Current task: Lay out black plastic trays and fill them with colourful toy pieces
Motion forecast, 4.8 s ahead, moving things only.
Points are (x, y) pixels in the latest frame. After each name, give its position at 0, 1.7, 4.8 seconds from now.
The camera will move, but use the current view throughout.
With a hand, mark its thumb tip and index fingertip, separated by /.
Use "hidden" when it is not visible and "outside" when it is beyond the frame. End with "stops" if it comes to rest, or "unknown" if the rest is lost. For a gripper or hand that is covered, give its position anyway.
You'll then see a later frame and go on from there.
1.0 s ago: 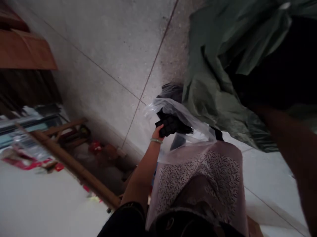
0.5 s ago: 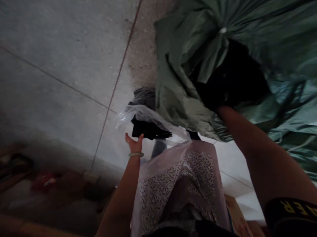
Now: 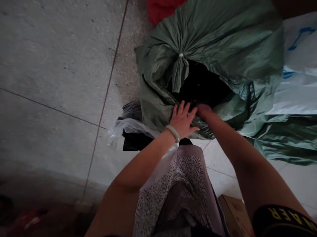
green woven sack: (208, 69) (207, 75) (183, 78)
left hand: (196, 128)/(195, 112) (177, 106)/(178, 107) (178, 138)/(181, 127)
right hand: (191, 112)/(193, 105) (184, 119)/(183, 116) (193, 120)/(192, 116)

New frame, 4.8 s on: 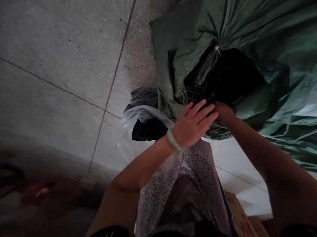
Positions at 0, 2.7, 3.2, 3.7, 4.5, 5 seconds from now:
clear plastic bag: (144, 132) (144, 132) (144, 132) (144, 132) (141, 152) (157, 147)
black plastic tray stack: hidden (184, 42) (139, 136) (140, 135) hidden hidden
black plastic tray stack: hidden hidden (210, 57) (160, 139) hidden hidden
left hand: (201, 129)/(206, 117) (185, 51)/(194, 24) (137, 143)/(133, 137) (129, 149)/(108, 151) (93, 126)/(97, 128) (118, 123)/(120, 104)

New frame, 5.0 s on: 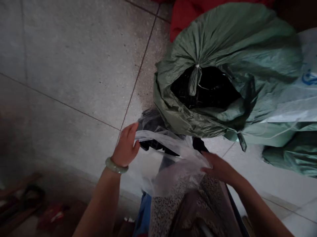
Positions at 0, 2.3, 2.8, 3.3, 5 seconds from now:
black plastic tray stack: hidden hidden (210, 93) (234, 156) hidden
black plastic tray stack: hidden hidden (191, 88) (188, 78) hidden

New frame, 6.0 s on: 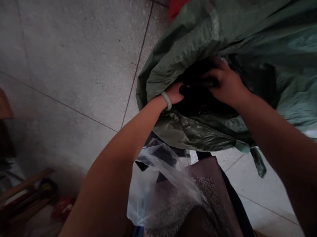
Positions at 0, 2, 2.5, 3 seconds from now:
black plastic tray stack: (199, 86) hidden hidden (220, 86)
right hand: (205, 85)/(200, 79) (182, 108)/(178, 105) (185, 104)/(186, 106) (221, 96)/(227, 74)

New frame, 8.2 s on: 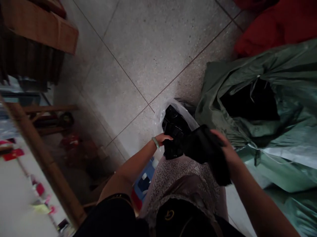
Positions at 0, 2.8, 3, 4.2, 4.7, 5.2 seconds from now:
green woven sack: (255, 99) (255, 99) (255, 99) (255, 99) (264, 100) (261, 102)
black plastic tray stack: hidden (251, 99) (261, 101) (191, 127) hidden hidden
black plastic tray stack: hidden hidden (219, 98) (171, 119) (171, 116) (171, 116)
right hand: (208, 146)/(206, 133) (251, 98)/(248, 99) (260, 102)/(259, 102) (196, 137)/(194, 131) (232, 127)/(237, 129) (243, 126)/(241, 128)

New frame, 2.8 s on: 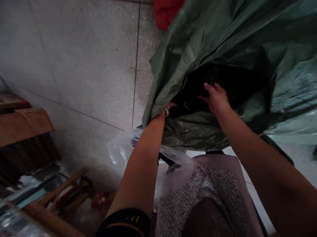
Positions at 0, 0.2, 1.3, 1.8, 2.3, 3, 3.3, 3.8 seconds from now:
green woven sack: (228, 72) (228, 72) (228, 72) (231, 66) (233, 69) (227, 76) stops
black plastic tray stack: (208, 82) (217, 82) (153, 171) hidden hidden hidden hidden hidden
black plastic tray stack: hidden (178, 100) (144, 154) (143, 150) stops
black plastic tray stack: hidden hidden hidden hidden (227, 88) (227, 88) (219, 94) (221, 93)
right hand: (205, 83)/(205, 83) (215, 87)/(216, 85) (163, 183)/(161, 172) (212, 128)/(218, 129) (227, 115)/(226, 118) (217, 110)/(222, 108) (215, 104)/(228, 103) (222, 101)/(225, 97)

